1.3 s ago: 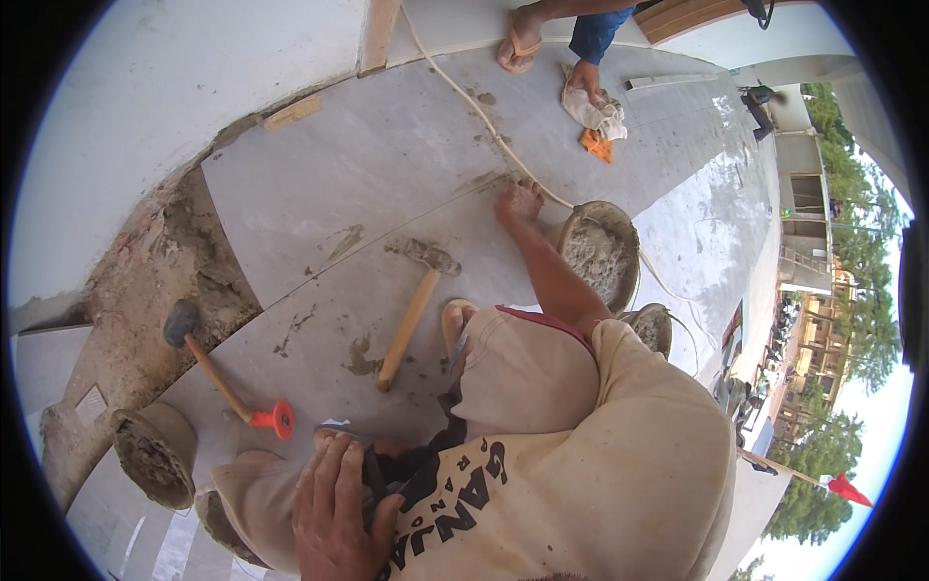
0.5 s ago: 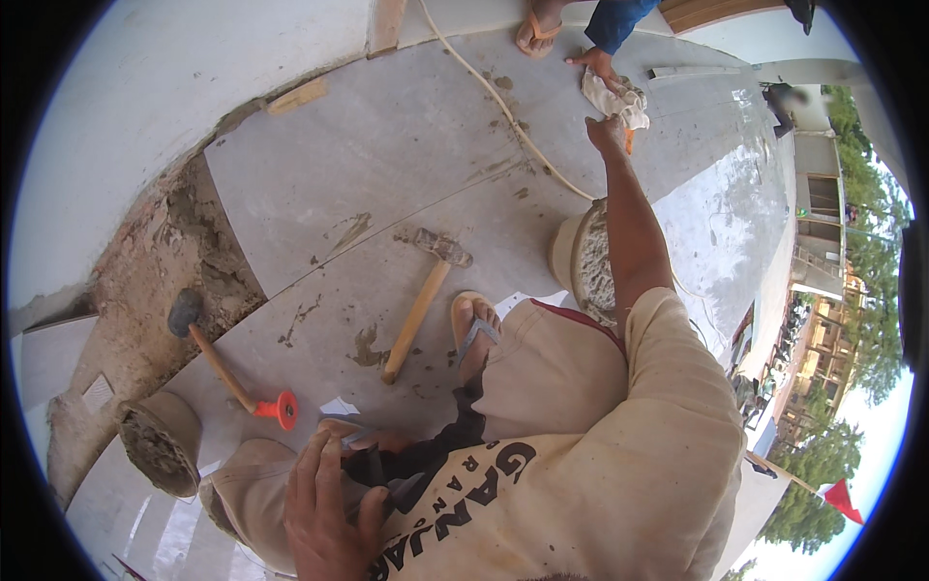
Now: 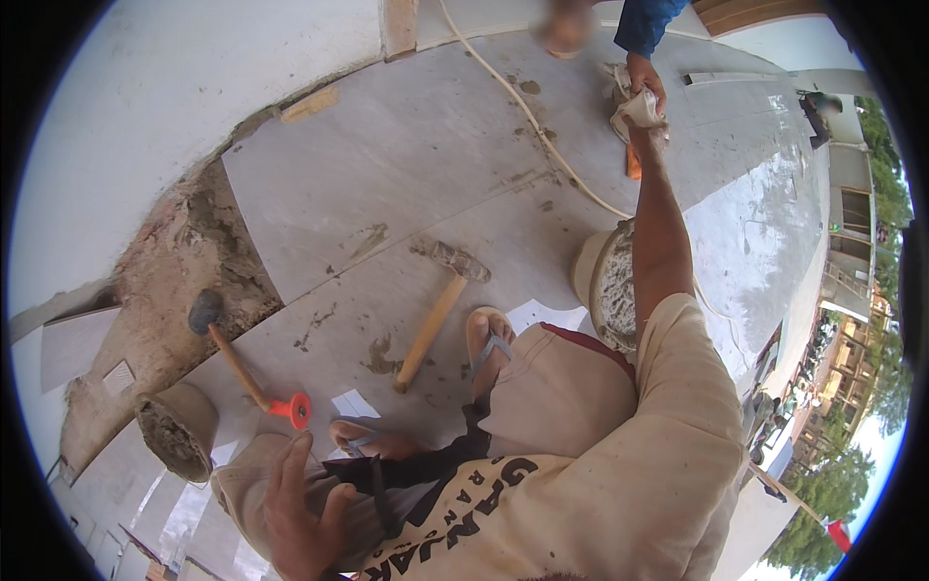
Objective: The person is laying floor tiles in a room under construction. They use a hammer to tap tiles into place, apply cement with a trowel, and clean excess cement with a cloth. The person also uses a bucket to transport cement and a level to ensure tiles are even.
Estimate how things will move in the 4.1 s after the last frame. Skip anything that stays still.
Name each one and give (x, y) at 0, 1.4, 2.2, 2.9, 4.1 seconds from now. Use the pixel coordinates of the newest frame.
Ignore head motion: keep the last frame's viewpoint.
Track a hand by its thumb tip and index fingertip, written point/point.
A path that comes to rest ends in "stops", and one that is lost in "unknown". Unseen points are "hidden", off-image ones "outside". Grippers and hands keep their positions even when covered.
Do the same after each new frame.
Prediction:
white and orange cloth bundle: (636, 116) (474, 156) (388, 191) (430, 172) (409, 173)
left hand: (355, 491)/(303, 439) (316, 502)/(277, 443) (297, 489)/(268, 432) (297, 494)/(264, 439) (313, 508)/(271, 454)
right hand: (633, 116)/(668, 119) (483, 178)/(508, 126) (422, 212)/(425, 163) (519, 192)/(544, 168) (428, 208)/(454, 154)

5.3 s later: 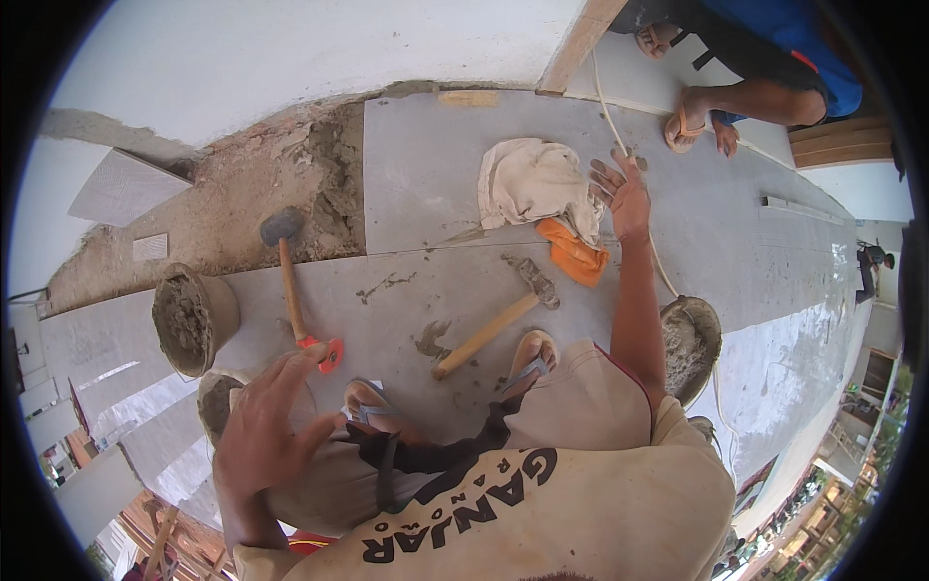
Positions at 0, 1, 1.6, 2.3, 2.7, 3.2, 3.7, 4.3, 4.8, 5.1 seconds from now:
white and orange cloth bundle: (540, 193) (471, 221) (434, 275) (429, 277) (438, 283) (450, 273) (445, 223) (430, 244) (507, 208) (578, 165)
left hand: (337, 423)/(323, 346) (326, 431)/(308, 358) (404, 296)/(376, 245) (432, 292)/(429, 265) (435, 289)/(437, 267) (420, 267)/(429, 246) (422, 253)/(426, 215) (331, 256)/(327, 244) (262, 309)/(263, 291) (249, 359)/(249, 335)
right hand: (624, 165)/(617, 155) (492, 221)/(513, 191) (513, 239)/(520, 221) (562, 215)/(587, 188) (575, 222)/(592, 201) (528, 224)/(531, 208) (457, 233)/(463, 191) (441, 274)/(423, 231) (522, 213)/(511, 187) (590, 163)/(587, 154)

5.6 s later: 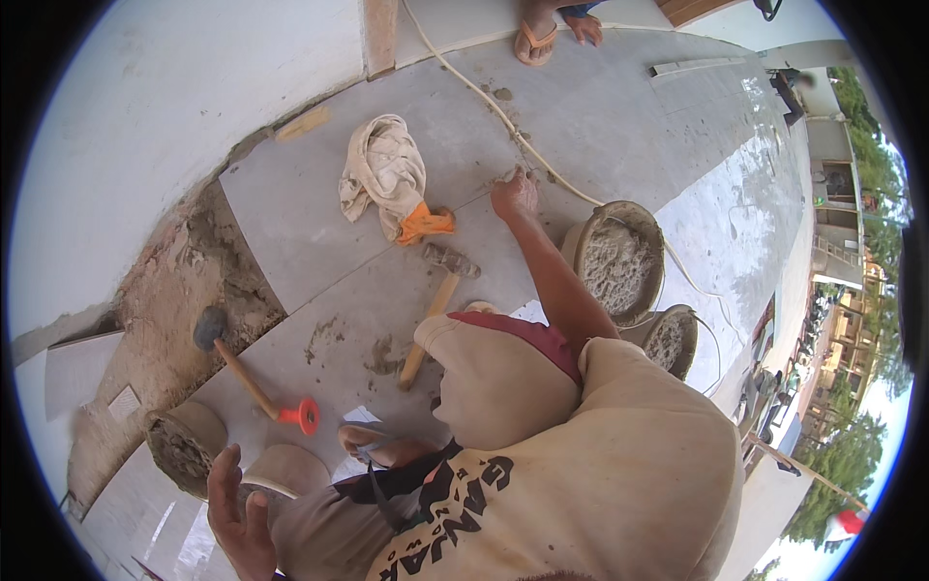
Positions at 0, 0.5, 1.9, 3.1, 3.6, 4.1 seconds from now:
metal hammer with wooden handle: (438, 305) (438, 305) (438, 305) (578, 160) (569, 159) (560, 161)
left hand: (258, 489)/(229, 451) (284, 473)/(256, 435) (285, 462)/(259, 421) (307, 451)/(281, 400) stops
right hand: (496, 183)/(518, 165) (521, 192)/(535, 178) (443, 280)/(460, 246) (605, 139)/(624, 119) (595, 138)/(613, 117) (588, 137)/(609, 114)

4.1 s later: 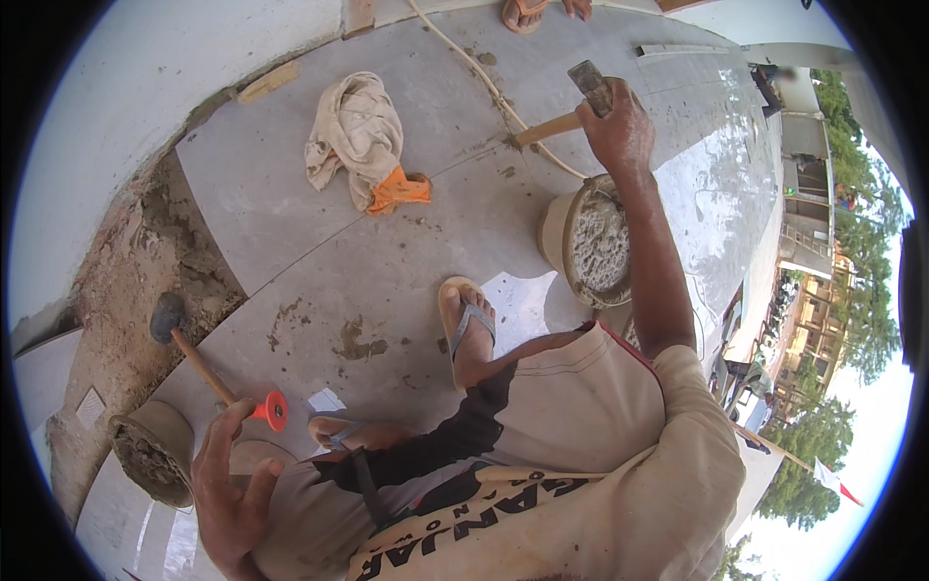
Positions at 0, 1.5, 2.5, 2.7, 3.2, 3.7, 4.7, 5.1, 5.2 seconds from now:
metal hammer with wooden handle: (566, 122) (555, 127) (390, 310) (389, 315) (386, 329) stops
left hand: (282, 464)/(243, 405) (285, 472)/(241, 411) (271, 473)/(230, 419) (268, 475)/(226, 422) (256, 457)/(218, 405) (279, 476)/(249, 459) outside outside outside
right hand: (584, 104)/(607, 82) (586, 105)/(609, 85) (399, 261)/(406, 224) (391, 271)/(394, 238) (388, 276)/(387, 251) (555, 232)/(544, 212) (593, 459)/(550, 436) (466, 471)/(436, 435) (418, 489)/(389, 447)

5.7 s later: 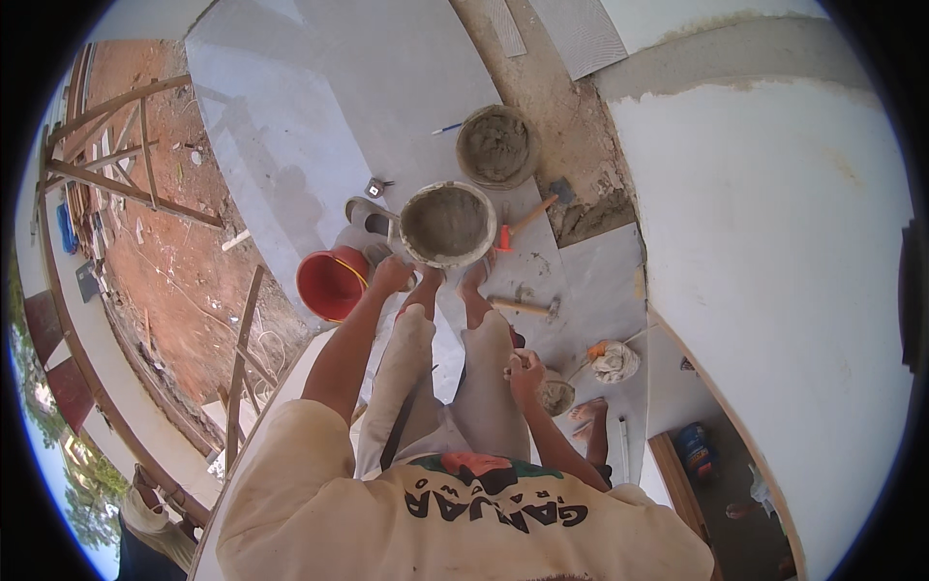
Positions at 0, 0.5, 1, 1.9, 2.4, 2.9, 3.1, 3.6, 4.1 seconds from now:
tan bucket full of thick mortar: (498, 147) (498, 147) (487, 131) (380, 63) stops
whitish bucket with wet cement: (447, 224) (447, 224) (447, 224) (447, 224) (451, 221) (534, 204) (560, 182) (562, 162) (546, 157)
left hand: (414, 271)/(402, 262) (464, 161)/(451, 164) (486, 100)/(481, 109) (377, 111)/(370, 123) (406, 220)/(397, 224) (490, 177)/(482, 182) (520, 158)/(512, 162) (548, 130)/(539, 127) (542, 119)/(535, 119)
right hand: (512, 358)/(514, 353) (496, 361)/(498, 362) (499, 355)/(501, 357) (491, 341)/(494, 341) (483, 336)/(486, 339) (500, 313)/(499, 317) (503, 300)/(499, 305) (479, 250)/(477, 253) (479, 262)/(480, 263)

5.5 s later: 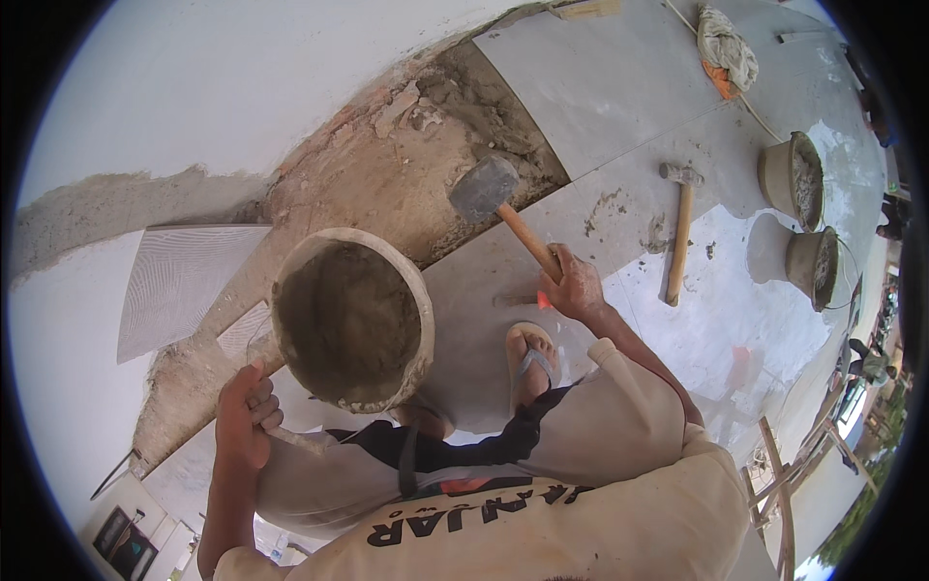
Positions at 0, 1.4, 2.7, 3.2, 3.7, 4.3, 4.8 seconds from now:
black rubber mallet: (515, 222) (624, 260) stops
tan bucket full of thick mortar: (325, 481) (325, 481) (325, 481) (325, 481) (324, 486) (265, 482) (238, 372)
whitish bucket with wet cement: (353, 320) (310, 432) (208, 455) (232, 474) stops
left hand: (254, 363)/(246, 384) (122, 448)/(191, 442) (170, 481)/(183, 482) (248, 514)/(264, 512) (312, 514)/(331, 508) (235, 500)/(250, 505) (134, 418)/(175, 433)
right hand: (545, 275)/(552, 249) (442, 235)/(434, 235) (477, 217)/(480, 218) (443, 208)/(451, 211) (453, 201)/(458, 203) (457, 207)/(463, 210) (401, 224)/(404, 237)

